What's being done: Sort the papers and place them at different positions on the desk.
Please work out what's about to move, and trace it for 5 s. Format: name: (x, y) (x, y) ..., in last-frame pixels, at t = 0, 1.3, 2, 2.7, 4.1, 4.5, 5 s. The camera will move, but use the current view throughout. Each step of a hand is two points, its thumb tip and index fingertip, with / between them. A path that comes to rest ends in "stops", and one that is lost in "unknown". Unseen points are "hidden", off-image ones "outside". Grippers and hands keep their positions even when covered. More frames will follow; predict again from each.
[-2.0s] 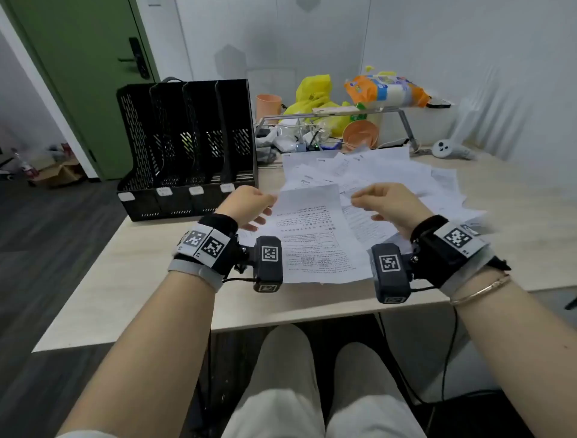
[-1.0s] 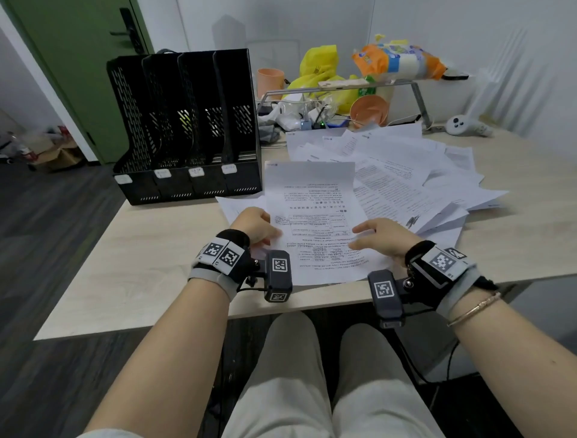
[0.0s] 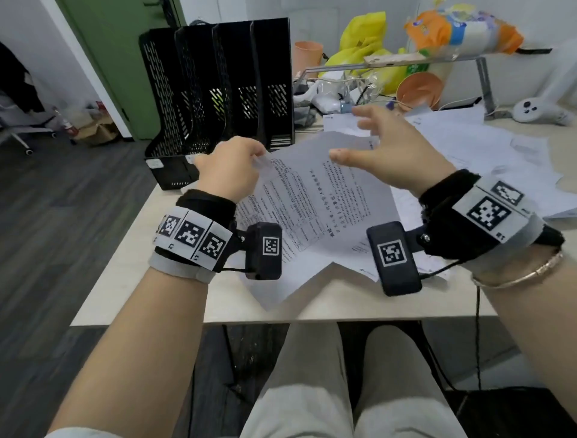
printed sheet with bold headings and table: (308, 208) (170, 171) (119, 263) (79, 285) stops
lightly printed worksheet: hidden hidden hidden hidden (260, 182) (184, 130) (240, 127)
left hand: (235, 160)/(266, 147) (144, 210)/(170, 190) (166, 273)/(149, 244) (170, 238)/(160, 218) (214, 198)/(226, 199) (129, 176)/(145, 177) (194, 182)/(201, 172)
right hand: (331, 151)/(350, 110) (269, 178)/(268, 174) (188, 292)/(199, 250) (192, 246)/(183, 224) (335, 251)/(352, 249) (304, 211)/(313, 164) (280, 187)/(284, 172)

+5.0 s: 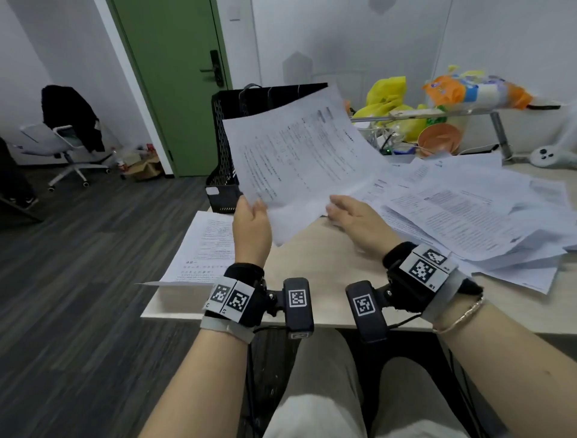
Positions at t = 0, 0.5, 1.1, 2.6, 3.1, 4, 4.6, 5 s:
lightly printed worksheet: (299, 158) (343, 172) (318, 242) (295, 255) (302, 247) stops
densely printed sheet with dark logo: (453, 217) (453, 217) (453, 217) (453, 217) (453, 217) (453, 217) (449, 223) (461, 226)
left hand: (258, 199)/(265, 191) (284, 208)/(272, 207) (293, 281)/(270, 262) (268, 290)/(250, 259) (299, 226)/(291, 216) (458, 228)/(445, 232) (470, 250)/(458, 240) (486, 252)/(473, 259)
right hand: (326, 205)/(327, 196) (378, 214)/(379, 194) (349, 257)/(349, 233) (289, 302)/(304, 258) (322, 236)/(321, 214) (496, 246)/(499, 237) (502, 265)/(508, 253) (536, 261)/(531, 262)

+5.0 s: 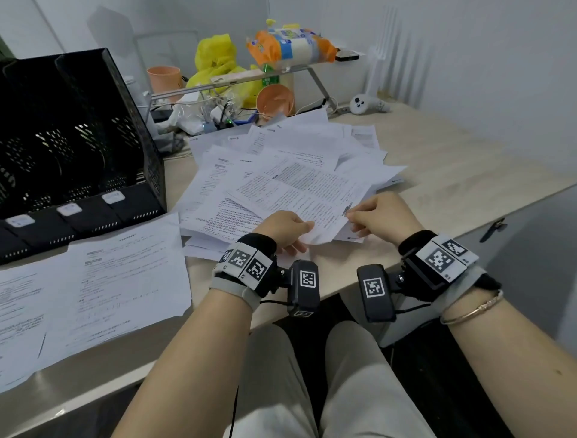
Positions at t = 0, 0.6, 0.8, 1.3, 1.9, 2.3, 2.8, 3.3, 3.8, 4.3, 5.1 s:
densely printed sheet with dark logo: (302, 191) (346, 154) (375, 146) (447, 129) (491, 162) (500, 163) (479, 155) stops
printed sheet with dense paragraphs: (230, 217) (230, 217) (230, 217) (230, 217) (230, 217) (230, 217) (230, 217) (230, 217) (230, 217) (241, 214) (224, 155)
left hand: (313, 219)/(308, 227) (337, 180)/(327, 176) (362, 170)/(362, 160) (437, 161)/(438, 142) (484, 184)/(466, 169) (498, 185)/(483, 172) (487, 144)/(466, 131) (383, 138)/(367, 133) (246, 174)/(239, 179) (207, 238)/(209, 237) (207, 223)/(202, 227)
right hand: (350, 215)/(348, 216) (386, 189)/(373, 173) (420, 176)/(411, 159) (498, 175)/(505, 151) (501, 195)/(501, 183) (509, 195)/(524, 182) (486, 160)/(506, 147) (388, 159)/(390, 148) (281, 212)/(287, 194) (265, 236)/(272, 229) (304, 184)/(289, 179)

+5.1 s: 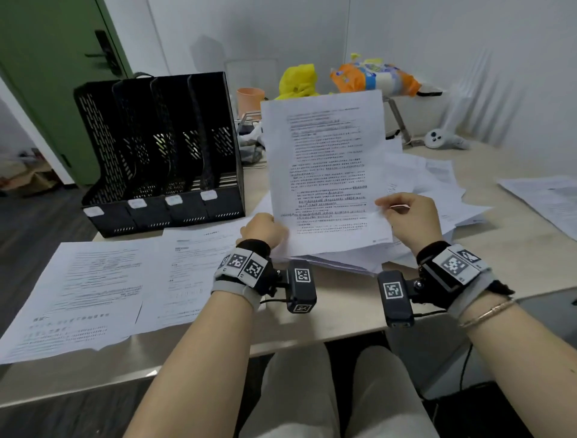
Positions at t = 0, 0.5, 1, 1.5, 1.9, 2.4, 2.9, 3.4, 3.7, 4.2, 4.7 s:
printed sheet with dense paragraphs: (327, 173) (361, 155) (449, 138) (557, 170) outside (521, 220) (512, 220) stops
lightly printed worksheet: (303, 201) (303, 201) (303, 201) (303, 201) (303, 201) (303, 201) (303, 201) (303, 201) (303, 201) (304, 202) (324, 204)
left hand: (286, 231)/(281, 234) (312, 192)/(317, 206) (431, 183)/(430, 179) (493, 245)/(482, 229) (453, 235)/(437, 227) (453, 230)/(441, 224) (476, 203)/(472, 200) (367, 184)/(369, 186) (317, 205)/(313, 207) (310, 243)/(300, 234) (308, 224)/(303, 227)
right hand: (387, 210)/(374, 203) (424, 202)/(429, 178) (467, 190)/(469, 190) outside outside (551, 261)/(570, 244) (525, 221)/(551, 202) (416, 200)/(418, 185) (358, 208)/(356, 206) (322, 236)/(321, 230) (375, 223)/(375, 219)

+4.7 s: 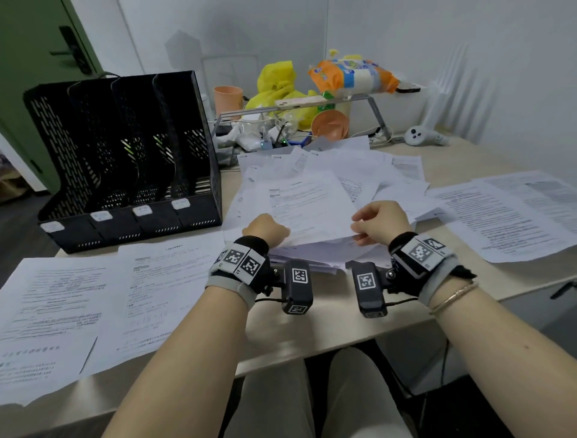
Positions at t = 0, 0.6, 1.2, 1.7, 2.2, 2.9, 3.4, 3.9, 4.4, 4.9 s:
lightly printed worksheet: (302, 210) (316, 199) (235, 183) (152, 251) (158, 300) (143, 300) stops
printed sheet with bold headings and table: (356, 185) (356, 185) (356, 185) (356, 185) (356, 185) (356, 185) (356, 185) (356, 185) (340, 207) (334, 209)
left hand: (287, 231)/(281, 234) (285, 232)/(263, 223) (183, 234)/(197, 208) (88, 296)/(104, 272) (120, 314)/(116, 295) (153, 281)/(149, 273) (263, 216)/(257, 216) (311, 234)/(304, 243) (323, 228)/(313, 248) (271, 213)/(279, 213)
right hand: (356, 228)/(354, 223) (381, 222)/(371, 211) (316, 227)/(307, 211) (222, 268)/(216, 259) (218, 306)/(219, 289) (210, 276)/(213, 265) (315, 229)/(315, 222) (341, 235)/(347, 225) (336, 241)/(335, 242) (362, 216)/(357, 204)

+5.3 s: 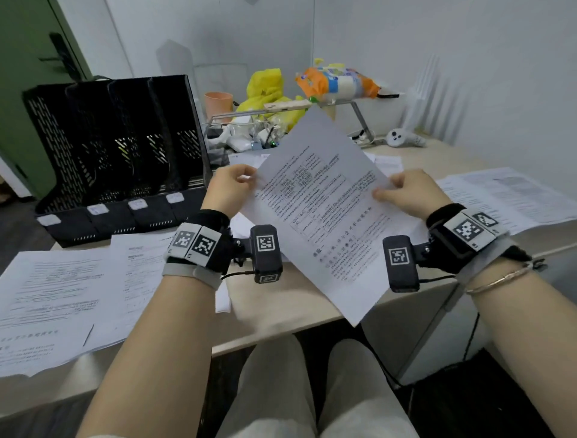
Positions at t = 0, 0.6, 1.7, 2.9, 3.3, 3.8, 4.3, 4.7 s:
printed sheet with bold headings and table: (329, 210) (293, 172) (17, 258) (35, 309) (49, 302) stops
lightly printed worksheet: hidden hidden (299, 212) (299, 212) (299, 212) (299, 212) (299, 212) (299, 226)
left hand: (257, 176)/(262, 176) (243, 209)/(241, 203) outside outside (3, 263)/(3, 256) (179, 208)/(180, 207) (266, 217)/(261, 219) (264, 236)/(257, 247)
right hand: (374, 192)/(377, 189) (342, 179)/(337, 179) (61, 309)/(71, 281) (35, 354)/(76, 298) (64, 287)/(96, 248) (225, 210)/(235, 195) (306, 249)/(307, 244) (320, 256)/(330, 237)

